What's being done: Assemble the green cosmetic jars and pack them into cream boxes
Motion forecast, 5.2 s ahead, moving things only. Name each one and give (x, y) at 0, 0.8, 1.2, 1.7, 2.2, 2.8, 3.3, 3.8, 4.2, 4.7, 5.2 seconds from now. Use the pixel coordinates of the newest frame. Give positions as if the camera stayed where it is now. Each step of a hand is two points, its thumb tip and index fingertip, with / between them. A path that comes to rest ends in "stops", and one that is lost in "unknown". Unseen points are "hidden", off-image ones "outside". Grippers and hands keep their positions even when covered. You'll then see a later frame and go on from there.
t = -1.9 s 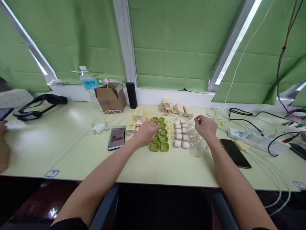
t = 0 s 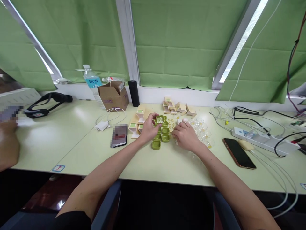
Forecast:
green jar base: (160, 119) (161, 120) (161, 121) (162, 121) (165, 123) (167, 125) (169, 128) stops
small cream plastic insert: hidden hidden hidden (175, 122) (178, 119) (177, 121) (172, 127) (171, 129) hidden hidden hidden
left hand: (160, 124)/(158, 116) (161, 125)/(161, 117) (161, 125)/(162, 117) (161, 126)/(162, 117) (166, 128)/(167, 118) (168, 129)/(170, 119) (168, 131)/(171, 118) (169, 131)/(172, 122) (170, 132)/(173, 123) (171, 133)/(173, 125) (171, 131)/(169, 123)
right hand: (175, 135)/(174, 136) (174, 138)/(176, 141) (176, 138)/(176, 141) (178, 127)/(171, 125) (179, 122)/(181, 119) (177, 124)/(175, 123) (175, 128)/(172, 127) (174, 130)/(170, 131) (173, 130)/(170, 132) (173, 131)/(170, 133) (174, 130)/(169, 131)

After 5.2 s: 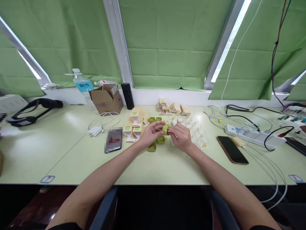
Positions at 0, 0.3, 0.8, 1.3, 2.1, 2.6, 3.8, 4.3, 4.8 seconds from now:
left hand: (166, 133)/(165, 124) (167, 132)/(162, 123) (164, 128)/(162, 129) (162, 128)/(162, 131) (164, 133)/(164, 122) stops
right hand: (169, 131)/(165, 132) (166, 134)/(167, 123) (168, 132)/(167, 125) (168, 133)/(166, 126) (168, 131)/(167, 121) (167, 131)/(165, 127) (168, 131)/(165, 130) stops

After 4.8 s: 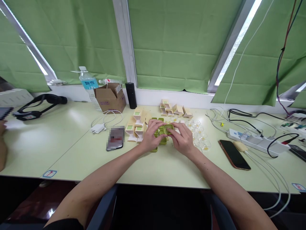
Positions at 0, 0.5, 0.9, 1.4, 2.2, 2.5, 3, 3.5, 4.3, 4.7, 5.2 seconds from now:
green jar base: (168, 129) (163, 123) (159, 122) (160, 123) (161, 124) (164, 128) (164, 129) (165, 129) (164, 127) (164, 128) (164, 129)
white rounded sponge insert: hidden (176, 145) (176, 145) (176, 143) (174, 124) (173, 125) (170, 128) (171, 129) (168, 129) (167, 131) (167, 133)
left hand: (168, 134)/(167, 125) (164, 129)/(160, 120) (164, 128)/(155, 121) (164, 129)/(156, 122) (165, 131)/(157, 123) (167, 136)/(162, 127) (168, 134)/(163, 125) (167, 135)/(166, 125) (167, 133)/(167, 121) (169, 132)/(170, 123) (170, 132)/(170, 126)
right hand: (170, 133)/(166, 130) (174, 130)/(172, 123) (181, 130)/(181, 130) (177, 148)/(176, 141) (173, 128)/(174, 123) (172, 127)/(172, 124) (169, 130)/(170, 126) (169, 131)/(169, 129) (166, 134)/(169, 126) (169, 134)/(166, 130) (169, 135)/(166, 131)

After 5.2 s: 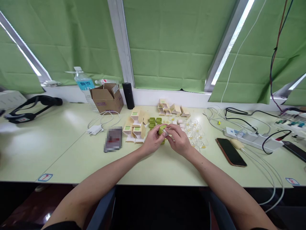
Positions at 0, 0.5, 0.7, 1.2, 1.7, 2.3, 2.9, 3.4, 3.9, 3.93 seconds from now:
green jar base: (162, 129) (161, 130) (161, 130) (162, 130) (158, 122) (157, 122) stops
white rounded sponge insert: (164, 133) (163, 132) (162, 131) (165, 131) (159, 124) (157, 123) stops
clear jar lid with loop: (193, 154) (193, 154) (193, 154) (193, 154) (193, 154) (193, 154) (193, 153) (167, 123) (169, 127) (169, 127)
left hand: (167, 132)/(168, 125) (169, 133)/(169, 127) (168, 133)/(169, 128) (164, 132)/(168, 128) (157, 123)/(160, 120) (155, 122)/(158, 119) (156, 122)/(159, 119) (154, 121)/(157, 117) (154, 122)/(155, 115) (154, 122)/(154, 115)
right hand: (167, 134)/(163, 131) (167, 135)/(162, 128) (166, 135)/(162, 128) (166, 134)/(163, 126) (180, 131)/(180, 131) (184, 145)/(190, 149) (196, 156)/(192, 153) (168, 123)/(167, 126) (168, 125)/(170, 123) (168, 126)/(171, 122)

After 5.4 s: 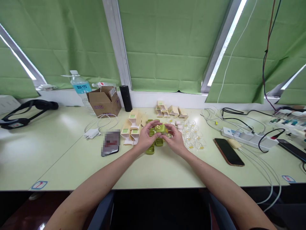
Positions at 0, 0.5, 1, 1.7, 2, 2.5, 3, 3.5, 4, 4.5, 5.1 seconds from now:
green jar base: (160, 130) (163, 131) (160, 129) (162, 131) (167, 135) (170, 146) stops
clear jar lid with loop: (160, 128) (162, 129) (160, 126) (162, 128) (167, 133) (170, 144) stops
cream paper box: (161, 105) (161, 105) (161, 105) (161, 105) (161, 105) (161, 105) (161, 105) (161, 105) (161, 108) (162, 111) (169, 117)
left hand: (163, 134)/(160, 122) (165, 135)/(159, 128) (160, 130)/(158, 126) (162, 132)/(160, 130) (161, 131)/(159, 126) (158, 130)/(158, 126) (156, 130)/(158, 126) (163, 122)/(165, 118) (164, 118)/(166, 114) (156, 139)/(163, 126) (157, 142)/(164, 133)
right hand: (160, 134)/(163, 126) (163, 136)/(166, 127) (164, 131)/(164, 123) (162, 133)/(167, 127) (167, 140)/(164, 129) (172, 152)/(167, 144) (173, 127)/(172, 125) (175, 124)/(174, 125) (174, 126)/(172, 125) (173, 121)/(176, 111) (171, 124)/(169, 115)

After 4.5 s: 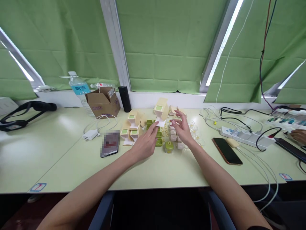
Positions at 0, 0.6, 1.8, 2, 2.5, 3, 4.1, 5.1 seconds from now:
cream paper box: (161, 111) (167, 117) (156, 128) (158, 128) (159, 126) (156, 125) (156, 124) (147, 121)
left hand: (156, 139)/(162, 127) (157, 142)/(163, 134) (157, 132)/(158, 126) (158, 135)/(160, 125) (161, 138)/(159, 123) (156, 133)/(155, 125) unknown
right hand: (172, 121)/(174, 111) (170, 125)/(168, 116) (162, 135)/(159, 126) (164, 132)/(161, 125) (164, 132)/(162, 124) (162, 135)/(159, 125) (162, 134)/(158, 127) (164, 143)/(164, 135)

